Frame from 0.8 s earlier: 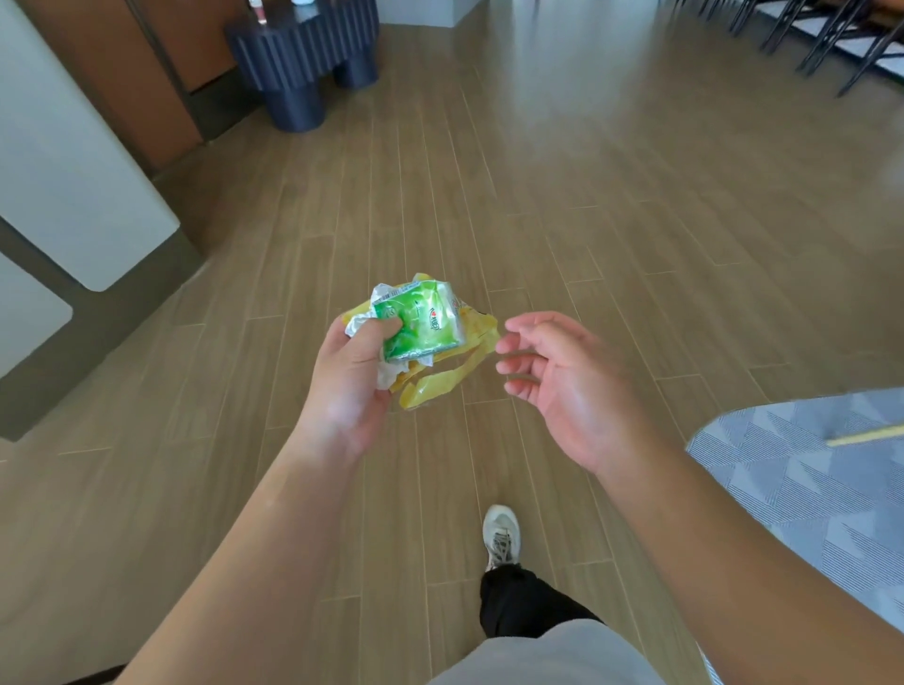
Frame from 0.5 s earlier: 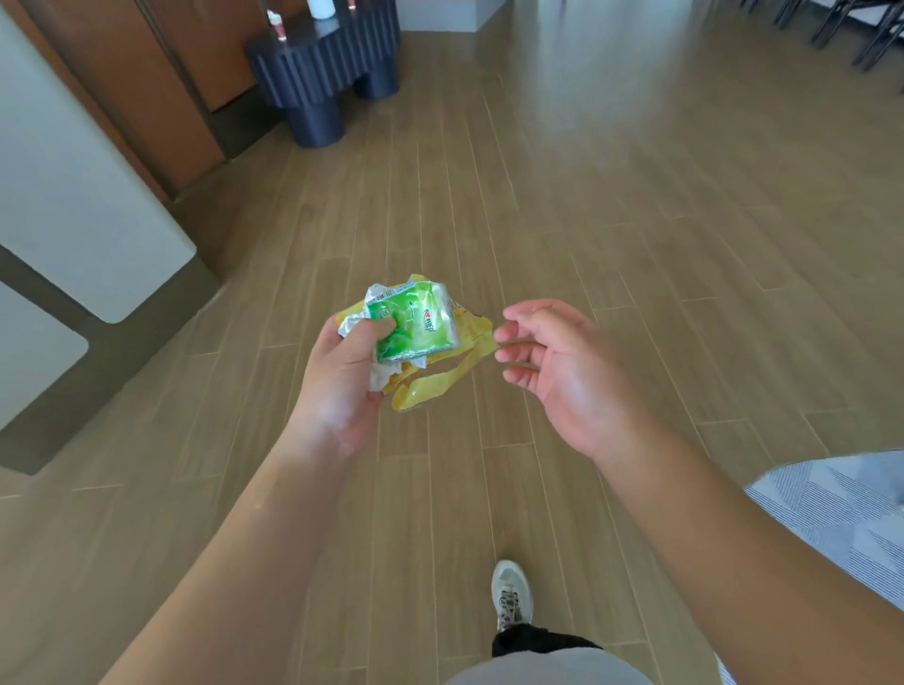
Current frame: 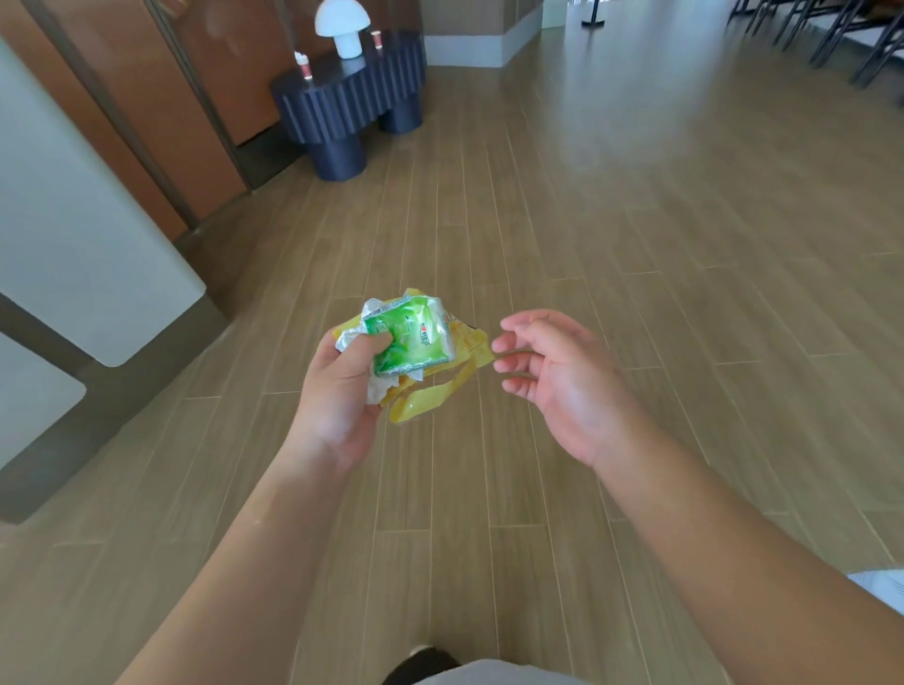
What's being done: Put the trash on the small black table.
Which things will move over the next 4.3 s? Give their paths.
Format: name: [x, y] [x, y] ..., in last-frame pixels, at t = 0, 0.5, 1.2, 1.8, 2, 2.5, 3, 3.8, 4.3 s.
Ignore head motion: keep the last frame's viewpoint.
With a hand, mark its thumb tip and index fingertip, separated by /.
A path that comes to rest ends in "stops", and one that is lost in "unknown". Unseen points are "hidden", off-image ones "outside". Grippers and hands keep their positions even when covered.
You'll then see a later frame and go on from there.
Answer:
bundle of trash (green packet, white tissue, yellow wrapper): [411, 347] [395, 232] [412, 136] [449, 73] [431, 73] [390, 57] [363, 45] [352, 14] [332, 24]
left hand: [388, 340]/[383, 323] [381, 223]/[379, 219] [403, 128]/[401, 128] [440, 70]/[438, 65] [422, 69]/[420, 64] [383, 54]/[380, 51] [355, 42]/[354, 39] [345, 11]/[343, 9] [326, 21]/[324, 20]
right hand: [511, 332]/[502, 324] [455, 211]/[449, 208] [453, 114]/[449, 109] [485, 51]/[481, 47] [468, 47]/[465, 44] [415, 29]/[412, 26] [388, 19]/[385, 16] outside [347, 2]/[345, 3]

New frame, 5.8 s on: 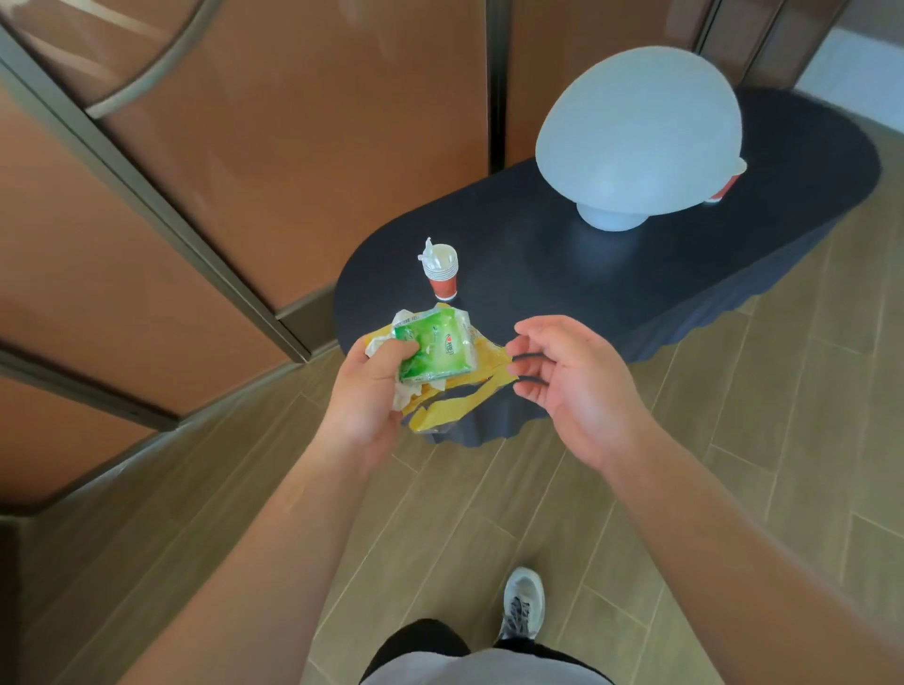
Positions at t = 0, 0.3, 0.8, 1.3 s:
bundle of trash (green packet, white tissue, yellow wrapper): [435, 360] [431, 316] [411, 266] [399, 298]
left hand: [413, 347]/[409, 330] [411, 303]/[408, 298] [393, 254]/[391, 254] [384, 286]/[378, 289]
right hand: [524, 329]/[514, 330] [513, 273]/[503, 276] [459, 203]/[452, 208] [436, 213]/[430, 217]

